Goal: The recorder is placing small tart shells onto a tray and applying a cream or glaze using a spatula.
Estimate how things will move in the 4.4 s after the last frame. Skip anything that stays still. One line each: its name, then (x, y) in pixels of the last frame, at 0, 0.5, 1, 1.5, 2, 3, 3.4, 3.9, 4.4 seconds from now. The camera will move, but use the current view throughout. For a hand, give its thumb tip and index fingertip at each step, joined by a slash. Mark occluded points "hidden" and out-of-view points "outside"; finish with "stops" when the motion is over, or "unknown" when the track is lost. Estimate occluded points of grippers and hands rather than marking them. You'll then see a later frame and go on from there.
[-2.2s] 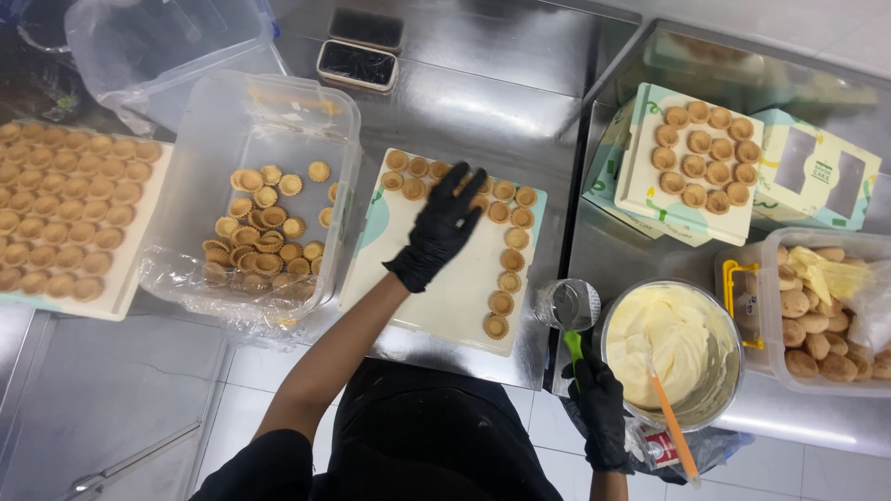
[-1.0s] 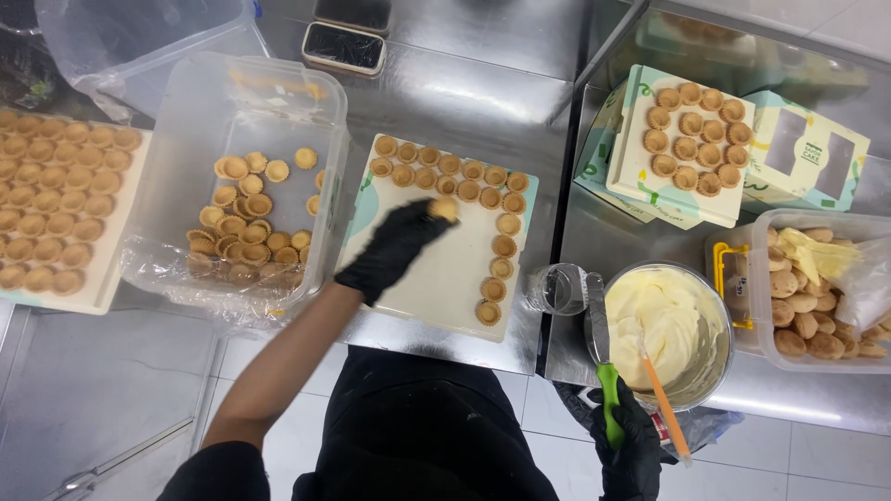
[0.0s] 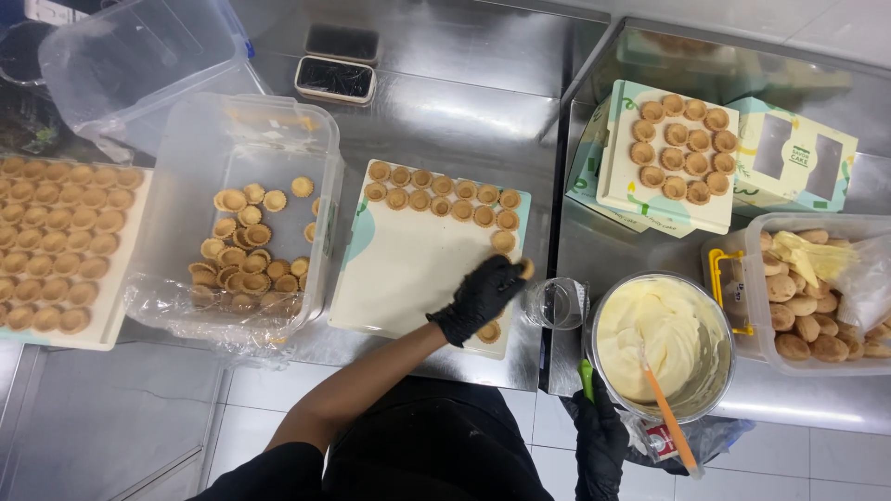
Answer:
green-handled metal spatula: (586, 356) (581, 349) (585, 338) (534, 337) (496, 330) (575, 348) (555, 324) (556, 326) (583, 366)
small tart shell: (525, 269) (479, 234) stops
small tart shell: hidden hidden hidden (356, 202) (462, 257) (476, 255) stops
left hand: (522, 285)/(520, 274) (469, 253)/(476, 242) (300, 224)/(305, 215) (336, 223)/(344, 213) (442, 272)/(448, 270) (465, 273)/(468, 268) (307, 219)/(307, 218) (303, 273)/(299, 256) (398, 244)/(403, 232)
right hand: (586, 405)/(596, 381) (589, 400)/(595, 376) (605, 388)/(584, 364) (555, 391)/(555, 356) (521, 389)/(519, 352) (592, 387)/(589, 373) (571, 343)/(558, 354) (558, 362)/(563, 338) (598, 404)/(585, 387)

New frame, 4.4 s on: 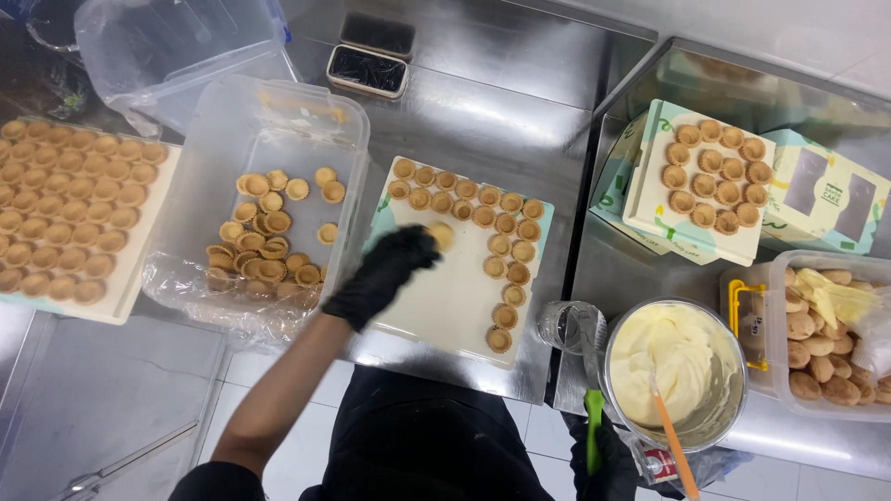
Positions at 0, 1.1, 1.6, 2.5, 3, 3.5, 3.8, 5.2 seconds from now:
green-handled metal spatula: (593, 387) (519, 350) (512, 350) (577, 352) (572, 356) (592, 393) (584, 386) hidden
small tart shell: (440, 237) (420, 226) (388, 210) stops
small tart shell: hidden hidden hidden (293, 177) (557, 342) (563, 310) (574, 310) (401, 222)
left hand: (424, 248)/(429, 236) (422, 245)/(419, 233) (393, 231)/(389, 210) (308, 194)/(299, 180) (545, 348)/(551, 343) (549, 314)/(554, 314) (561, 316)/(565, 315) (304, 230)/(305, 230)
right hand: (606, 427)/(593, 408) (531, 402)/(537, 371) (536, 397)/(523, 373) (591, 375)/(578, 387) (589, 380)/(575, 383) (602, 450)/(607, 424) (582, 434)/(599, 402) unknown

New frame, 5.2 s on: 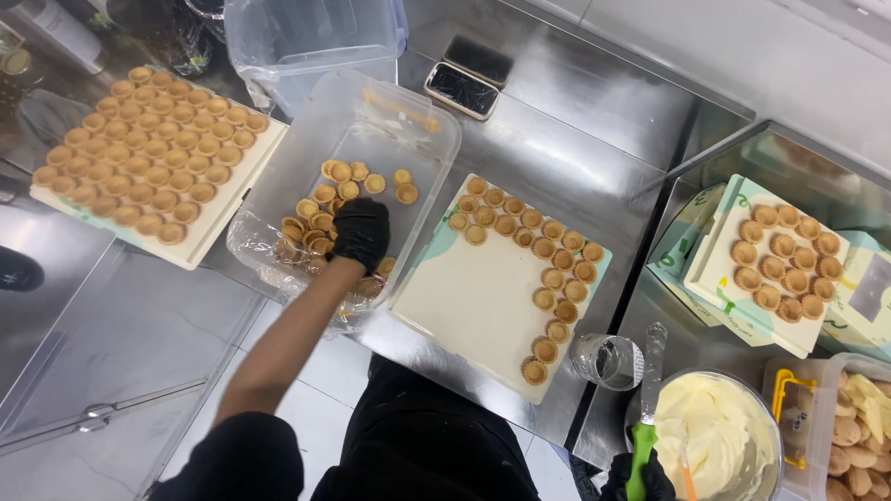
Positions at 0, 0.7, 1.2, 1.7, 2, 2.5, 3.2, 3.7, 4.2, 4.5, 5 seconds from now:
green-handled metal spatula: hidden hidden (573, 384) (555, 360) (552, 355) (566, 369) (584, 388) (614, 395) (607, 385) (612, 388) (618, 431)
small tart shell: hidden hidden hidden (530, 263) (523, 276) (468, 260) (454, 248) (446, 241) stops
small tart shell: hidden hidden hidden hidden hidden hidden hidden hidden (437, 204) (608, 345) (600, 341)
left hand: (382, 221)/(382, 222) (378, 254)/(371, 251) (392, 208)/(389, 200) (499, 279)/(515, 264) (507, 290)/(514, 276) (467, 275)/(466, 266) (457, 249)/(457, 224) (384, 269)/(373, 258) (440, 229)/(436, 218) (595, 347)/(604, 348) (594, 348)/(596, 346)

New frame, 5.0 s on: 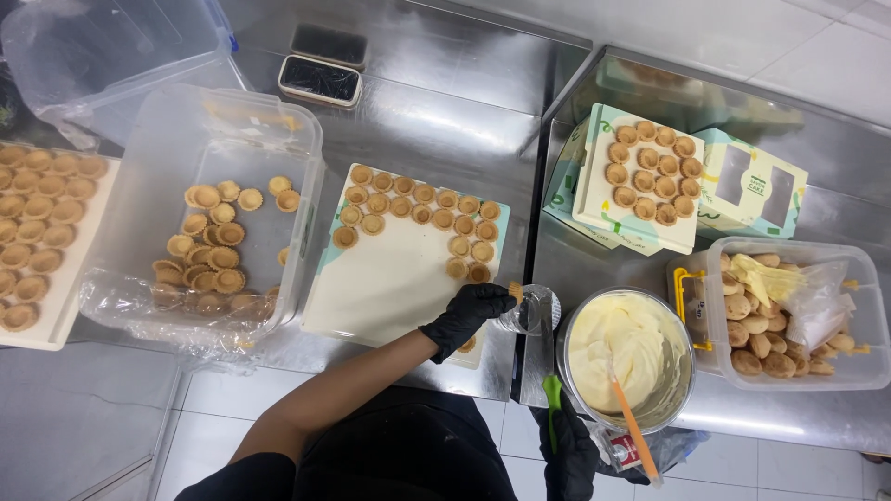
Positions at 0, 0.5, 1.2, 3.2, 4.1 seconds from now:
green-handled metal spatula: (550, 370) (545, 375) (547, 365) (540, 329) (463, 333)
small tart shell: (515, 292) (538, 305) (541, 307) (337, 259) (337, 259)
left hand: (508, 302)/(510, 299) (529, 314)/(534, 307) (537, 314)/(539, 310) (279, 270)/(274, 264) (399, 267)/(416, 264)
right hand: (560, 416)/(559, 398) (542, 417)/(557, 389) (541, 408)/(560, 381) (558, 374)/(534, 353) (482, 384)/(484, 351)

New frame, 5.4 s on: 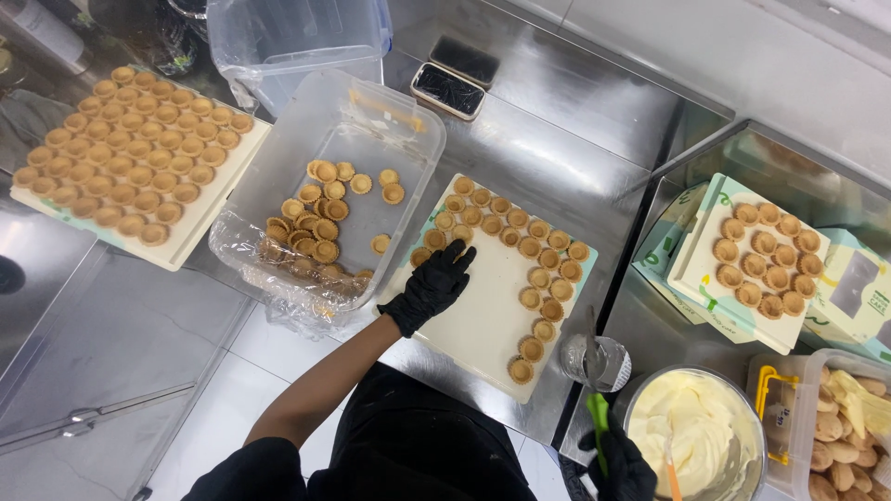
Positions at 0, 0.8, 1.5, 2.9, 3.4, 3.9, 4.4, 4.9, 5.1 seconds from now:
green-handled metal spatula: (594, 390) (601, 382) (618, 404) (629, 415) (638, 413) (650, 401) (586, 392) (557, 371) (574, 363)
small tart shell: hidden hidden (344, 210) (554, 277) (489, 240) stops
small tart shell: hidden hidden hidden hidden hidden hidden (392, 198) (545, 284) (552, 300)
left hand: (461, 275)/(468, 250) (341, 246)/(334, 240) (350, 227)/(342, 221) (548, 297)/(550, 290) (485, 257)/(487, 248) (375, 218)/(374, 218) (402, 219)/(395, 207) (519, 295)/(532, 283) (530, 309)/(539, 297)
right hand: (608, 442)/(607, 418) (614, 408)/(597, 404) (634, 446)/(615, 437) (639, 458)/(619, 438) (647, 453)/(633, 424) (654, 448)/(635, 415) (604, 441)/(588, 410) (565, 425)/(571, 393) (574, 420)/(586, 386)

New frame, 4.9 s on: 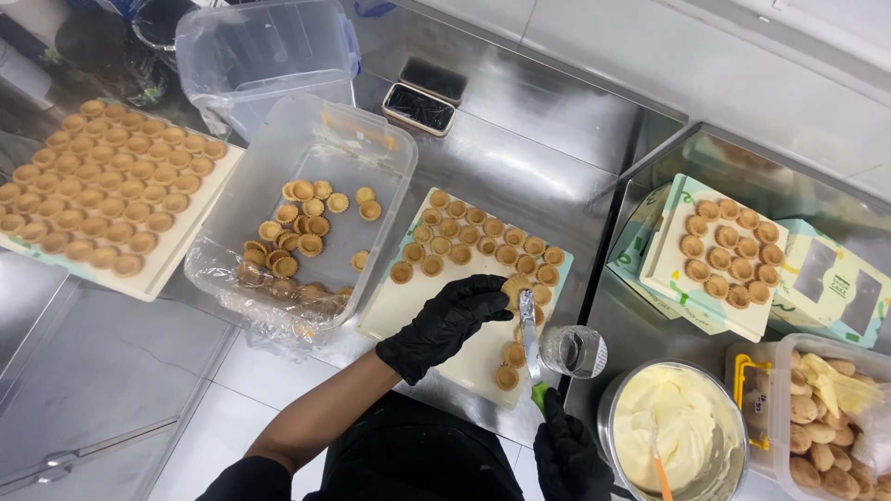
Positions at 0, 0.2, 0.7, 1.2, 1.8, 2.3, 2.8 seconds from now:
green-handled metal spatula: (536, 376) (551, 367) (565, 380) (571, 384) (595, 392) (586, 373) (589, 390)
small tart shell: (515, 291) (524, 306) (480, 262) stops
small tart shell: hidden hidden hidden hidden hidden (350, 175) (543, 307)
left hand: (491, 302)/(503, 290) (502, 316)/(511, 304) (471, 276)/(470, 277) (479, 275)/(489, 246) (364, 261)/(369, 252) (348, 184)/(347, 181) (523, 302)/(528, 302)
right hand: (547, 429)/(551, 397) (554, 423)/(563, 388) (567, 429)/(572, 403) (577, 435)/(582, 408) (611, 428)/(602, 411) (600, 396)/(581, 392) (599, 423)/(583, 414)

